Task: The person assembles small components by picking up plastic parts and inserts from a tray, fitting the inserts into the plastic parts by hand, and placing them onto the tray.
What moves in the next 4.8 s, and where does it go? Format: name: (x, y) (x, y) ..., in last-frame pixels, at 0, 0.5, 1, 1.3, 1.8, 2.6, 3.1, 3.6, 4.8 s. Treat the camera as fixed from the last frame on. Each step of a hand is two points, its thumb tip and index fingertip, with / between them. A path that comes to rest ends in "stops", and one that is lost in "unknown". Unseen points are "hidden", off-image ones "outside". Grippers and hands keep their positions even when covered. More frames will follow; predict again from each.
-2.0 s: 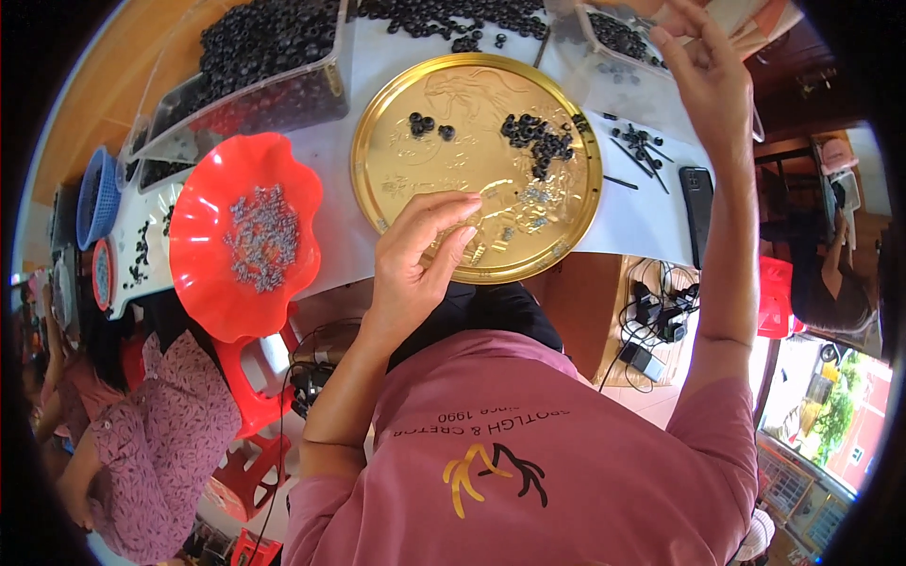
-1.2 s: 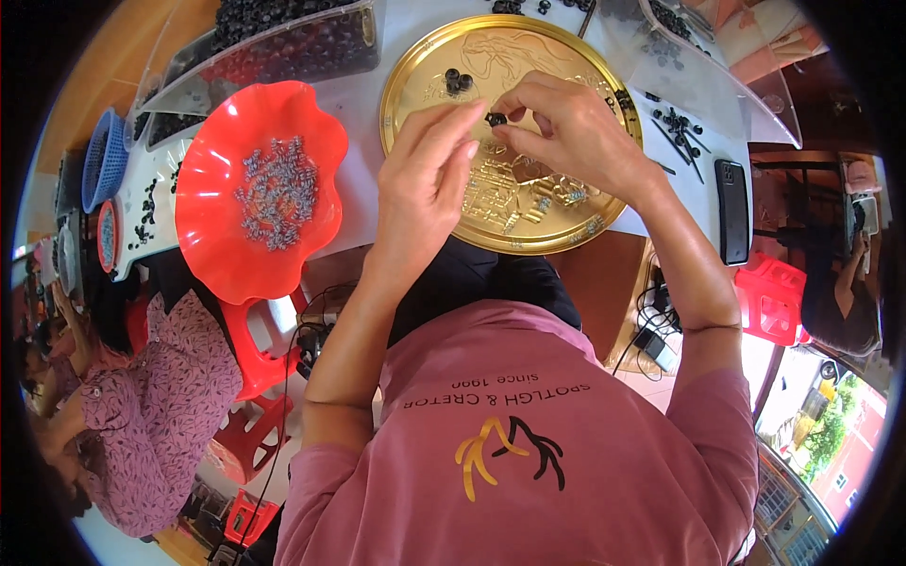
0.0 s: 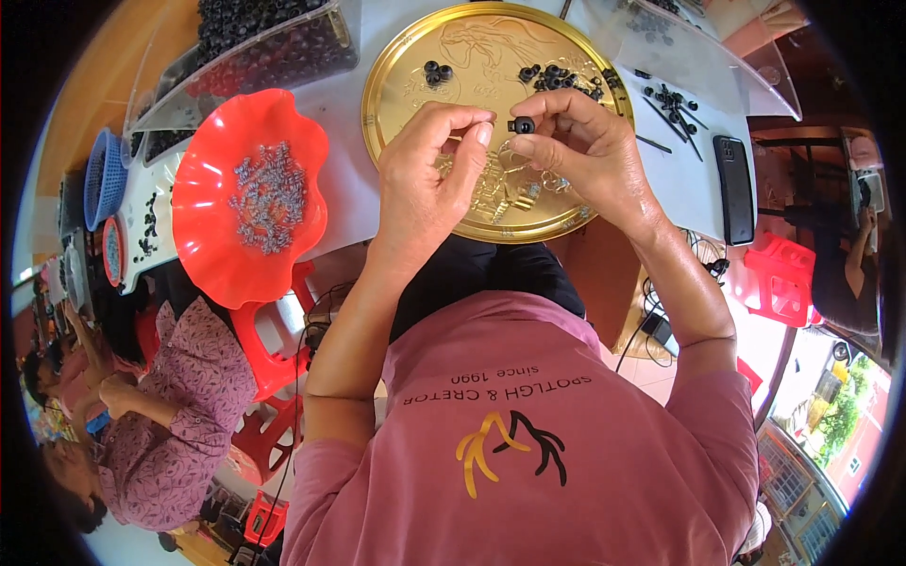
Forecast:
round black plastic housing: (525, 75) (525, 75) (525, 75) (525, 75) (532, 73) (489, 127) (486, 138) (507, 184) (432, 207)
left hand: (491, 131)/(485, 117) (505, 142)/(505, 137) (397, 520)/(424, 525) outside outside (492, 143)/(483, 121) (483, 149)/(485, 123) (510, 195)/(503, 167) (434, 222)/(428, 192)

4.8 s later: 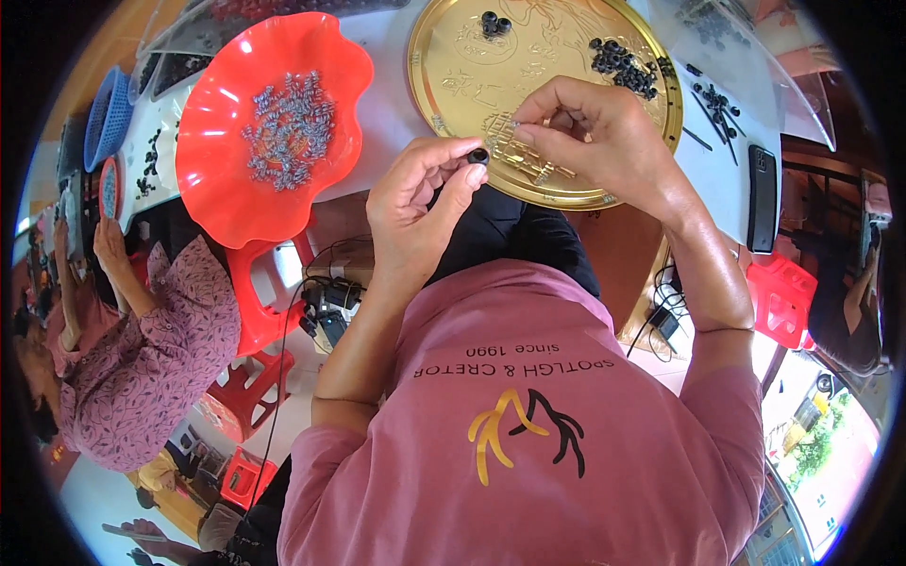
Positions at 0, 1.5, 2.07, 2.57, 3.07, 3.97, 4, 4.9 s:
round black plastic housing: (478, 156) (529, 131) (510, 123) (517, 130) (518, 125) (563, 127) (564, 127) (572, 142)
round black plastic housing: (490, 31) (490, 31) (518, 43) stops
small black plastic insert: hidden hidden hidden (619, 102) (603, 93) hidden hidden (579, 99)
left hand: (474, 173)/(473, 141) (521, 149)/(522, 119) (506, 144)/(508, 113) (508, 148)/(510, 119) (509, 144)/(511, 114) (549, 143)/(549, 115) (548, 142)/(549, 115) (558, 157)/(560, 128)
right hand: (531, 136)/(529, 125) (600, 50)/(592, 34) (539, 48)/(534, 28) (644, 118)/(639, 105) (614, 105)/(611, 92) (607, 108)/(602, 96) (603, 107)/(598, 95) (596, 106)/(573, 87)

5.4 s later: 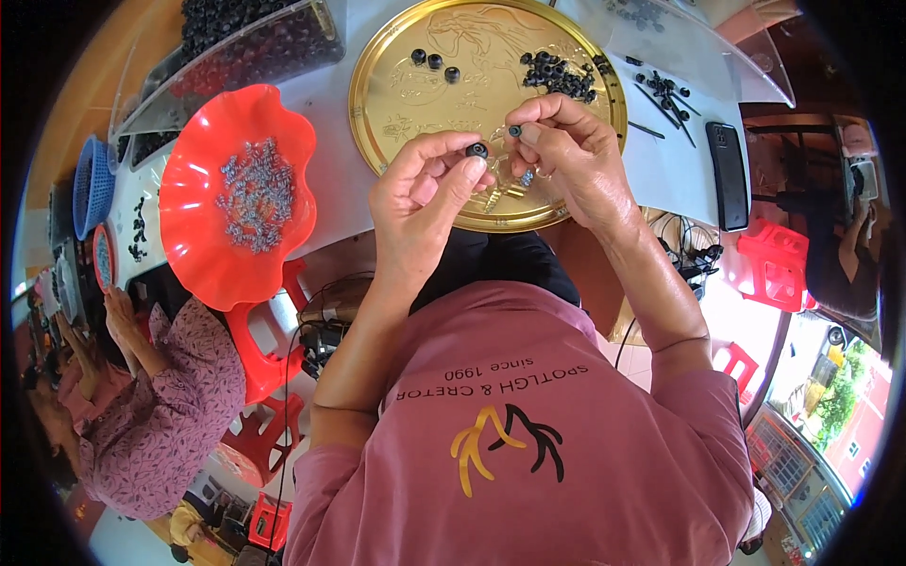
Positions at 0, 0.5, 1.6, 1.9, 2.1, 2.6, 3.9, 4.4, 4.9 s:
round black plastic housing: (477, 150) (483, 148) (601, 25) outside hidden hidden hidden hidden hidden
round black plastic housing: (452, 74) (452, 74) (452, 74) (452, 74) (452, 74) (453, 73) (397, 227) (412, 215) (452, 180)
small black plastic insert: (515, 132) (495, 145) hidden hidden hidden hidden hidden hidden hidden
small metal spring: hidden hidden hidden hidden hidden hidden hidden (442, 175) (468, 177)
left hand: (476, 166)/(472, 135) (479, 159)/(478, 135) (520, 199)/(530, 166) (498, 182)/(500, 136) (472, 173)/(477, 143) (452, 176)/(459, 150) (399, 238)/(402, 213) (416, 231)/(417, 202) (453, 193)/(446, 167)
right hand: (526, 131)/(512, 122) (514, 147)/(511, 130) (529, 187)/(497, 182) (649, 24)/outside outside (461, 77)/(464, 62) (472, 144)/(469, 135) (461, 173)/(453, 161) (489, 188)/(484, 173)

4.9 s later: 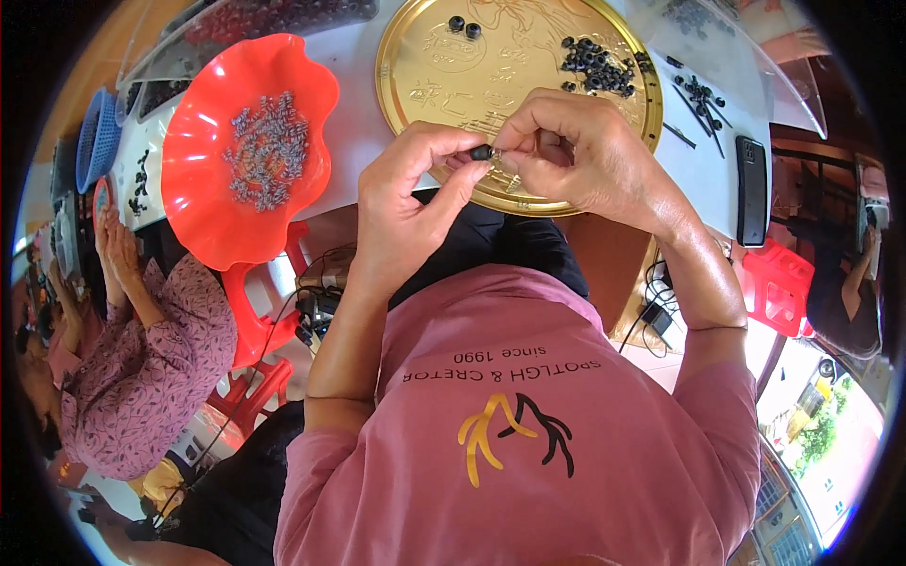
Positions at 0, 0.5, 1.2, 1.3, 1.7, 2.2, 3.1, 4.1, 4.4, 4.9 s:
round black plastic housing: (481, 153) (511, 166) (504, 131) (504, 126) (511, 124) (514, 124) (538, 135) (543, 118) (546, 134) (545, 131)
small black plastic insert: (568, 86) (568, 86) (552, 89) (541, 99) (528, 126) (523, 124) hidden hidden hidden hidden
left hand: (478, 168)/(474, 139) (501, 178)/(506, 152) (497, 143)/(502, 119) (498, 139)/(503, 115) (504, 140)/(506, 109) (514, 136)/(515, 109) (531, 144)/(534, 113) (532, 127)/(542, 99) (548, 147)/(551, 115) (545, 142)/(552, 113)
right hand: (518, 167)/(514, 150) (524, 174)/(529, 173) (561, 98)/(562, 86) (553, 105)/(547, 93) (540, 127)/(531, 113) (538, 130)/(539, 112) (558, 130)/(540, 138) (557, 127)/(559, 122) (565, 122)/(558, 133) (570, 117)/(547, 141)

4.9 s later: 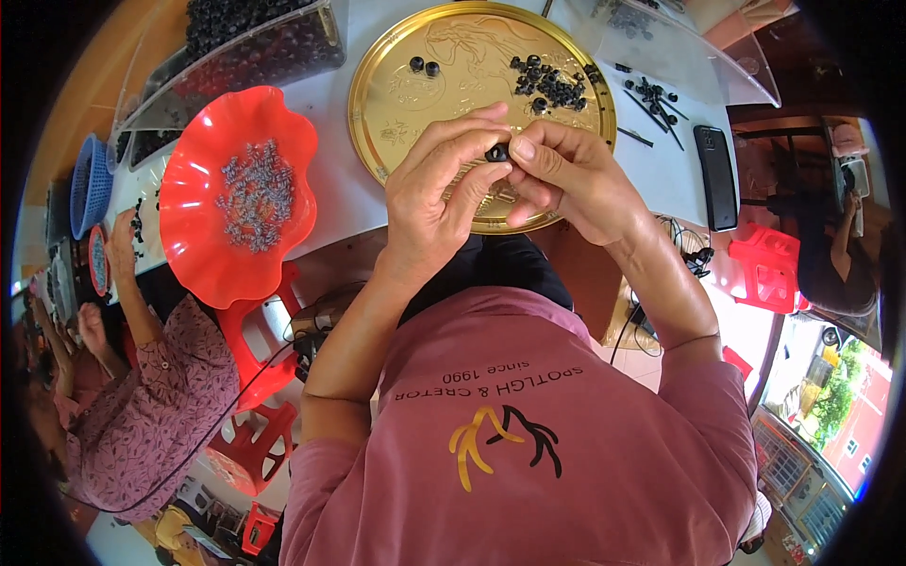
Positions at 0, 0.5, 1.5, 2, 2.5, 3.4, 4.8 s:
round black plastic housing: (497, 153) (496, 153) (499, 135) (500, 141) (491, 149) (464, 118) (473, 125)
small black plastic insert: hidden hidden hidden (510, 141) (514, 144) (509, 123) (438, 77)
left hand: (504, 163)/(505, 136) (498, 164)/(501, 131) (498, 146)/(499, 120) (486, 143)/(497, 126) (484, 149)/(490, 137) (441, 124)/(461, 118) (472, 131)/(470, 114)
right hand: (522, 137)/(505, 162) (514, 156)/(514, 153) (511, 145)/(524, 136) (517, 161)/(523, 143) (521, 159)/(531, 140) (516, 139)/(521, 132) (494, 127)/(488, 94)

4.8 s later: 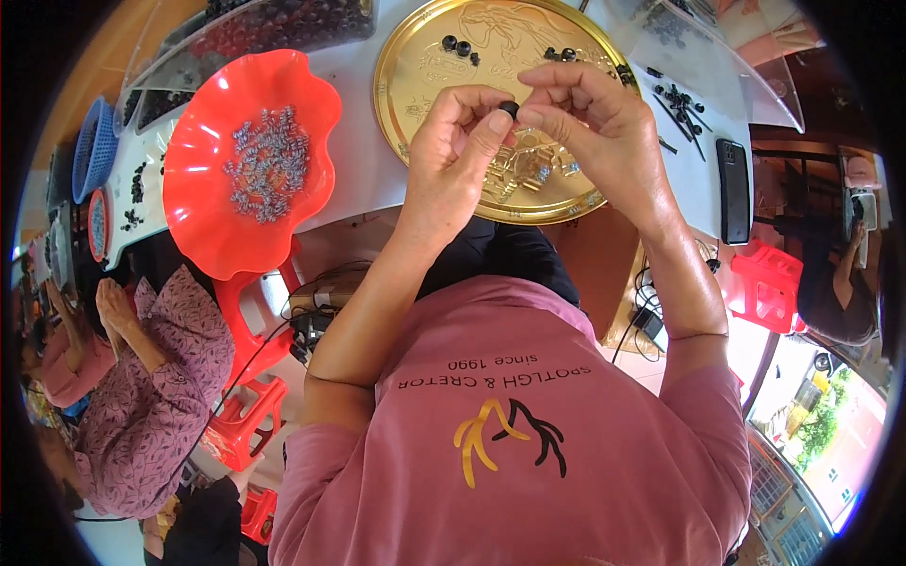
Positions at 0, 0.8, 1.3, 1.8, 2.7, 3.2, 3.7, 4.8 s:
round black plastic housing: (508, 110) (487, 123) (454, 109) (482, 120) (494, 118) (506, 126) (521, 133) (539, 127)
small black plastic insert: (474, 58) (474, 58) (484, 71) (514, 93) (533, 115) (520, 126) hidden hidden
left hand: (508, 116)/(505, 99) (473, 126)/(489, 115) (442, 112)/(455, 100) (474, 125)/(482, 103) (485, 125)/(489, 108) (505, 133)/(502, 114) (521, 146)/(519, 125) (534, 140)/(538, 115)
right hand: (531, 115)/(526, 81) (505, 66)/(507, 61) (496, 73)/(495, 72) (520, 101)/(512, 84) (540, 118)/(535, 111) (532, 132)/(532, 123) (542, 136)/(541, 135) (560, 125)/(548, 135)

